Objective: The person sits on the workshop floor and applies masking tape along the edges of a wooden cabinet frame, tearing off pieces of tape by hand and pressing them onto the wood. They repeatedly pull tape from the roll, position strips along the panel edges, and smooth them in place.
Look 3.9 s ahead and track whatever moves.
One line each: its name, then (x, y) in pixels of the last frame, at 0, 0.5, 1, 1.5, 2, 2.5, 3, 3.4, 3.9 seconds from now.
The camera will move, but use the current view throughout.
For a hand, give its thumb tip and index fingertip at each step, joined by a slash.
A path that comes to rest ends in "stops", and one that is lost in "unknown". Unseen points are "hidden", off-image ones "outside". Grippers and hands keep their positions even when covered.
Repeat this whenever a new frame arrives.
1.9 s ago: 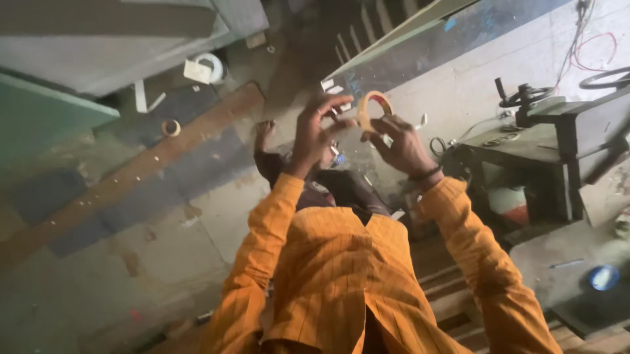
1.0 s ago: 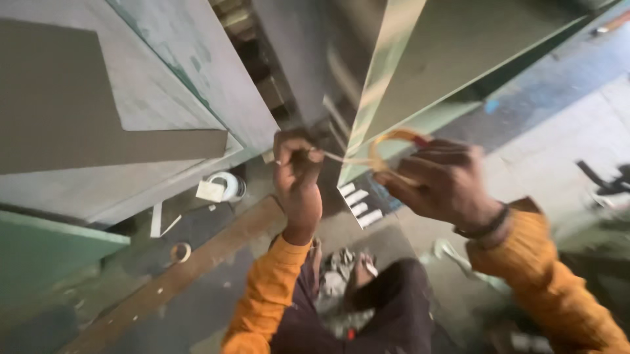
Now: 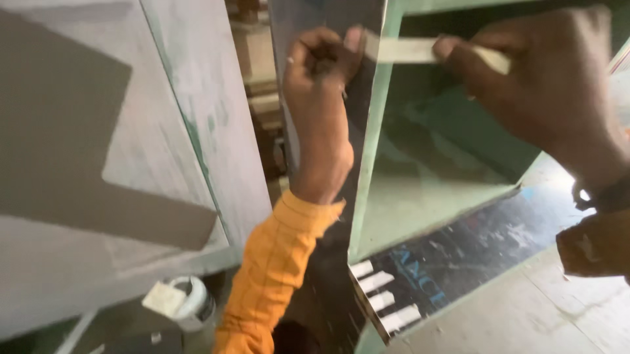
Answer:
masking tape roll with red and yellow core: (490, 59) (437, 66) (459, 114) (451, 156) (449, 118) (434, 117) (454, 158) (434, 259) (446, 213)
left hand: (354, 36)/(333, 42) (388, 35)/outside (408, 82)/(384, 56) (398, 154)/(392, 162) (367, 107)/(343, 103) (411, 110)/(381, 93) (411, 160)/(392, 133) (363, 170)/(355, 165) (410, 225)/(402, 224)
right hand: (440, 49)/(463, 67) (411, 42)/(411, 58) (466, 145)/(449, 143) (425, 191)/(447, 192) (423, 116)/(432, 109) (423, 112)/(420, 126) (450, 187)/(451, 170) (433, 286)/(446, 276) (417, 250)/(437, 241)

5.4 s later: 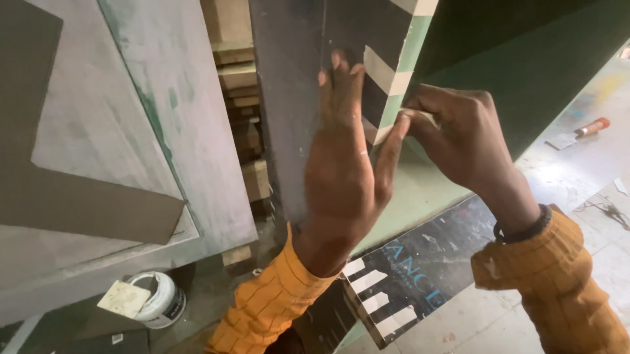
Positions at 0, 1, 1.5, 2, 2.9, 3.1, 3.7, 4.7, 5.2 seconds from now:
masking tape roll with red and yellow core: (418, 110) (428, 186) (409, 153) (400, 165) (403, 233) (405, 241) (412, 239) (413, 212) (394, 169)
left hand: (405, 117)/(349, 72) (347, 179)/(341, 182) (339, 145)/(318, 137) (374, 165)/(357, 150) (329, 226)/(334, 213) (381, 262)/(369, 243) (377, 251)/(369, 243) (323, 196)/(319, 199) (320, 164)/(307, 162)
right hand: (404, 115)/(407, 114) (409, 206)/(427, 206) (396, 166)/(397, 150) (392, 149)/(378, 165) (399, 292)/(413, 271) (393, 295)/(405, 271) (396, 288)/(407, 263) (392, 231)/(402, 229) (376, 191)/(382, 180)

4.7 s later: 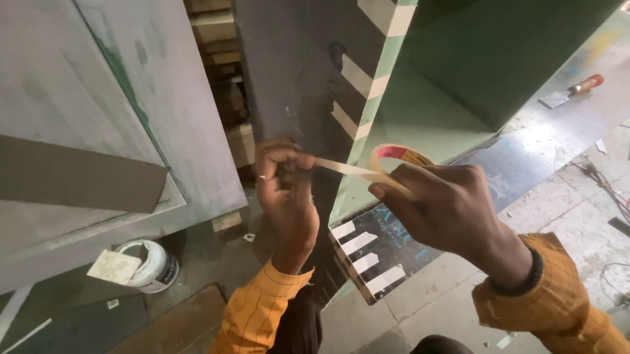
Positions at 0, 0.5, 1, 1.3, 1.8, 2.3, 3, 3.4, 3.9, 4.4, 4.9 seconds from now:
masking tape roll with red and yellow core: (404, 171) (386, 127) (380, 162) (405, 161) (387, 204) (380, 161) (380, 167) (385, 237) (383, 243) (382, 243) (376, 205)
left hand: (311, 155)/(307, 158) (307, 120)/(293, 118) (358, 152)/(336, 142) (358, 179)/(339, 152) (318, 194)/(309, 192) (320, 167)/(301, 155) (347, 168)/(333, 146) (364, 259)/(352, 233) (354, 267)/(349, 264) (346, 254)/(354, 249) (310, 201)/(312, 201)
right hand: (381, 191)/(391, 189) (367, 150)/(373, 139) (377, 127)/(372, 152) (409, 178)/(398, 175) (364, 227)/(370, 221) (367, 186)/(376, 187) (381, 139)/(382, 164) (378, 282)/(382, 269) (363, 285)/(367, 274) (367, 282)/(368, 263) (364, 230)/(377, 224)

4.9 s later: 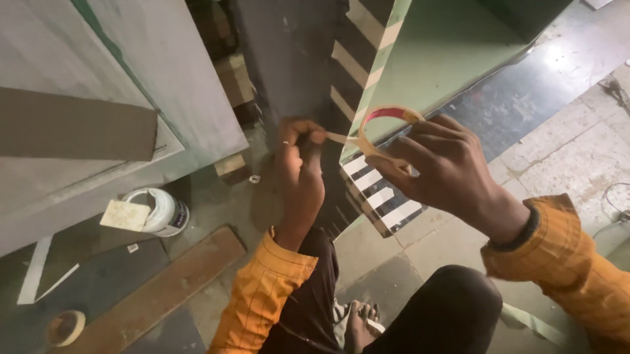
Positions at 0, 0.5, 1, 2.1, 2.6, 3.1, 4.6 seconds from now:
masking tape roll with red and yellow core: (392, 136) (464, 120) (386, 159) (391, 102) (400, 82) (397, 190) (392, 117)
left hand: (318, 134)/(320, 135) (315, 117)/(304, 105) (352, 169)/(319, 131) (368, 130)/(322, 87) (350, 108)/(327, 71) (373, 211)/(368, 190) (357, 150)/(324, 133)
right hand: (379, 163)/(393, 156) (436, 134)/(446, 148) (358, 173)/(379, 188) (371, 119)/(385, 109) (389, 67)/(391, 88) (381, 229)/(388, 211) (373, 135)/(373, 127)

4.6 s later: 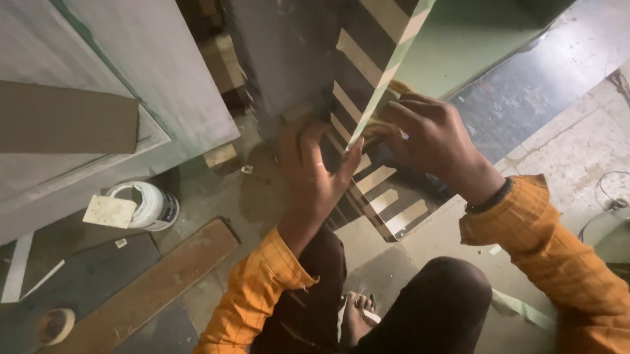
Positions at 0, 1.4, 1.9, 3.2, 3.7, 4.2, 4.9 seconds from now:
masking tape roll with red and yellow core: (396, 106) (590, 44) (563, 131) (474, 223) (476, 222) (414, 293) outside
left hand: (357, 142)/(322, 125) (285, 69)/(282, 59) outside outside outside (214, 44)/(207, 25) (312, 156)/(306, 119)
right hand: (375, 125)/(375, 116) (584, 58)/(576, 65) (587, 79)/(573, 85) (480, 253)/(466, 230) (479, 251)/(478, 223) (408, 251)/(417, 241) outside

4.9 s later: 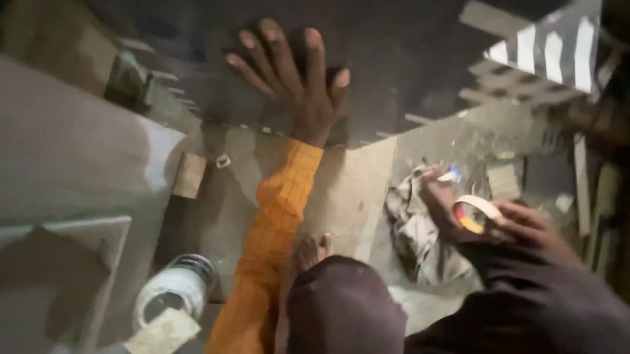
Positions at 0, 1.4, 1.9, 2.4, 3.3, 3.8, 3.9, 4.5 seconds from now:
masking tape roll with red and yellow core: (477, 215) (441, 306) (430, 315) (430, 247) (413, 192) (433, 190) (436, 192) (451, 185)
crumpled grey cloth: (418, 228) (386, 300) (437, 209) (413, 118) (452, 125) stops
left hand: (345, 71)/(311, 23) (385, 270)/(397, 262) (443, 157)/(454, 142) (471, 126)/(476, 110) (403, 201)/(406, 191) (415, 200)/(414, 194) (421, 200)/(419, 196) (431, 187)/(427, 184)
right hand: (496, 220)/(480, 211) (460, 319)/(446, 315) (454, 313)/(435, 310) (439, 251)/(425, 245) (402, 213)/(403, 199) (417, 214)/(420, 200) (420, 216)/(424, 202) (436, 207)/(443, 194)

